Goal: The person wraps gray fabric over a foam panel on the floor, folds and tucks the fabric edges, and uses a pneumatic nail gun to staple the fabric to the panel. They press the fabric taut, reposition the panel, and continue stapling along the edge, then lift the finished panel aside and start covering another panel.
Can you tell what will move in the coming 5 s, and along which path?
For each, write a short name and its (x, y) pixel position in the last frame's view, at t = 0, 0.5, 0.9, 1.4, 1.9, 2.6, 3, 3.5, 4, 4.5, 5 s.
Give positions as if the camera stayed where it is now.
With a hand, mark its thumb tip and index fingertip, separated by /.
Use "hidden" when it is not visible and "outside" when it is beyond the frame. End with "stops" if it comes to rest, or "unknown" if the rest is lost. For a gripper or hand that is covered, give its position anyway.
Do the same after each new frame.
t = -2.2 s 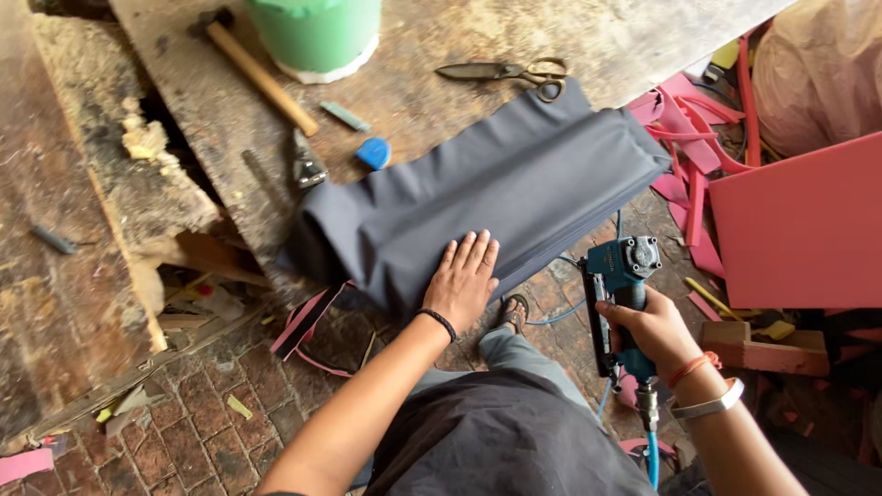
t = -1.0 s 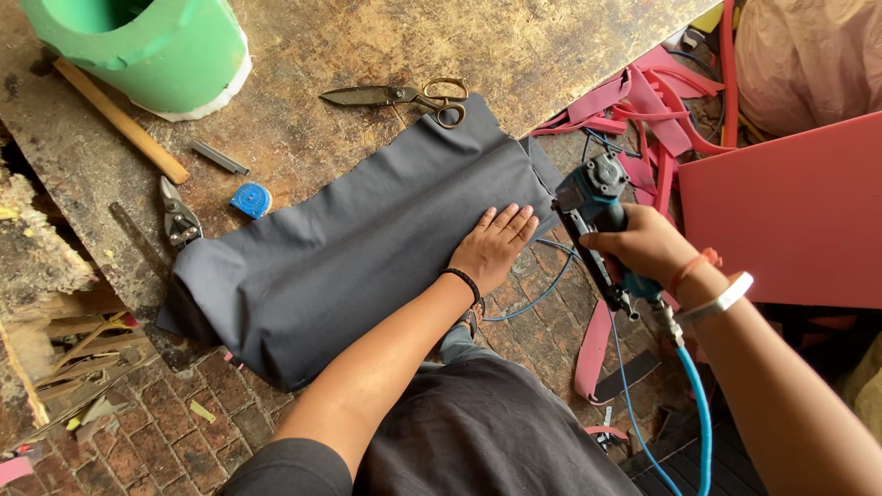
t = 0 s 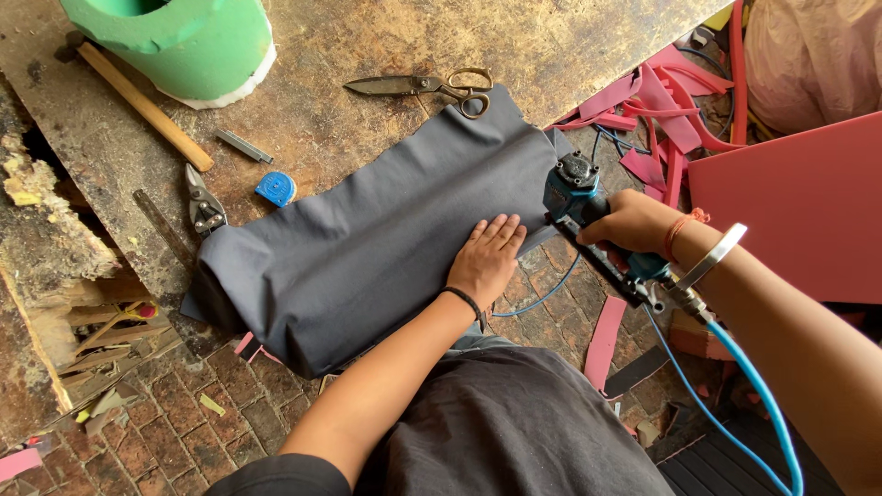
blue pneumatic staple gun: (593, 220) (571, 235) (549, 242) (540, 254) (516, 273) (509, 280) (517, 294) (499, 287) (471, 306) (452, 314) (434, 330)
gray fabric-covered panel: (386, 237) (392, 234) (392, 232) (399, 229) (408, 232) (409, 225) (410, 226) (411, 229) (412, 223) (411, 229) (403, 232)
left hand: (518, 258)/(525, 223) (509, 263)/(513, 233) (490, 274)/(494, 248) (473, 293)/(472, 251) (467, 294)/(481, 271) (445, 315)/(458, 283) (452, 310)/(468, 285) (440, 314)/(448, 286) (441, 318)/(442, 303) (420, 331)/(415, 318) (387, 339)/(375, 338)
right hand: (582, 240)/(606, 251) (558, 255)/(582, 265) (535, 266)/(562, 276) (529, 275)/(557, 285) (504, 295)/(531, 308) (491, 295)/(507, 294) (503, 315)/(519, 322) (490, 305)/(507, 318) (465, 326)/(486, 338) (448, 334)/(470, 348) (425, 352)/(446, 367)

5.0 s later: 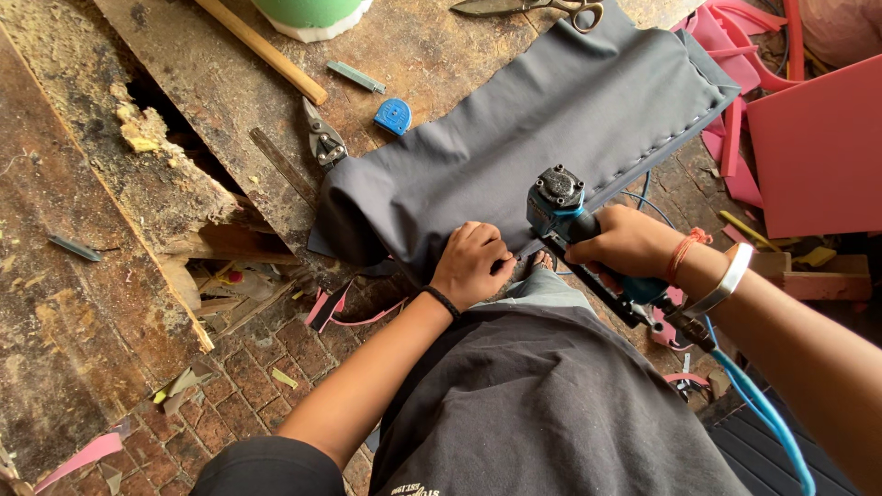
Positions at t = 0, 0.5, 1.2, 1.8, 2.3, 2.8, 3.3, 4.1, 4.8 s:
blue pneumatic staple gun: (579, 234) (581, 223) (558, 119) (572, 161) (592, 156) (620, 187) (621, 199) (603, 220) (579, 220)
strip of metal staples: (358, 76) (358, 76) (358, 76) (360, 87) (405, 50) hidden hidden hidden hidden
left hand: (512, 260)/(501, 259) (509, 238)/(498, 234) (381, 128)/(383, 111) (348, 90)/(350, 82) (398, 58)/(381, 53) (574, 166)/(563, 166) (511, 187)/(539, 208) (513, 232)/(509, 227) (516, 243)/(510, 246)
right hand: (571, 258)/(595, 271) (567, 241)/(580, 243) (550, 113)/(524, 102) (566, 162)/(539, 151) (589, 160)/(559, 141) (626, 200)/(592, 172) (617, 212)/(585, 178) (587, 240)/(590, 234) (564, 237)/(582, 245)

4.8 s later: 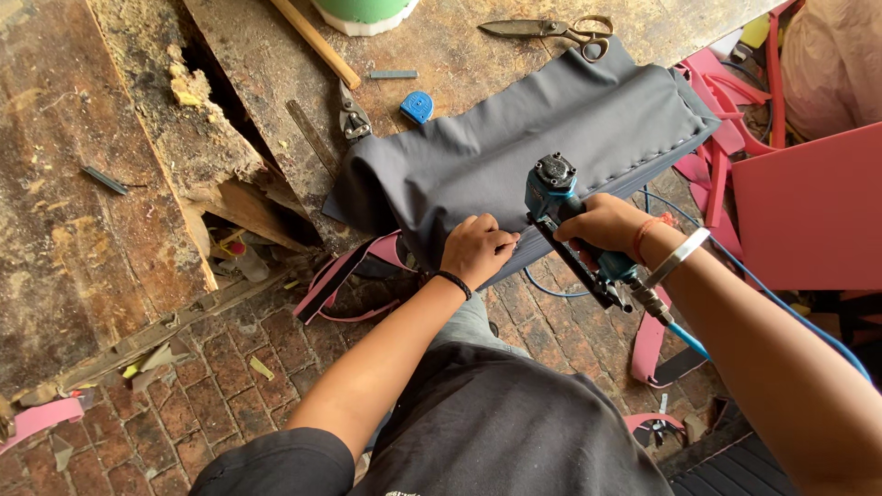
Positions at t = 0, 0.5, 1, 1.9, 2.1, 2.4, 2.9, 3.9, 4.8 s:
blue pneumatic staple gun: (572, 220) (556, 230) (526, 250) (595, 233) (596, 229) (593, 232) (567, 223) (647, 293) (730, 202)
left hand: (513, 241)/(507, 243) (495, 242)/(492, 246) (464, 219)/(479, 216) (519, 242)/(519, 234) (531, 237)/(525, 226) (523, 235)/(522, 236) (510, 232)/(504, 237) (547, 243)/(577, 205) (632, 196)/(644, 163)
right hand: (558, 234)/(573, 244) (540, 246)/(556, 256) (513, 265)/(531, 277) (576, 248)/(592, 255) (578, 244)/(595, 255) (577, 247)/(594, 259) (556, 243)/(572, 251) (628, 293)/(636, 303) (712, 201)/(717, 205)

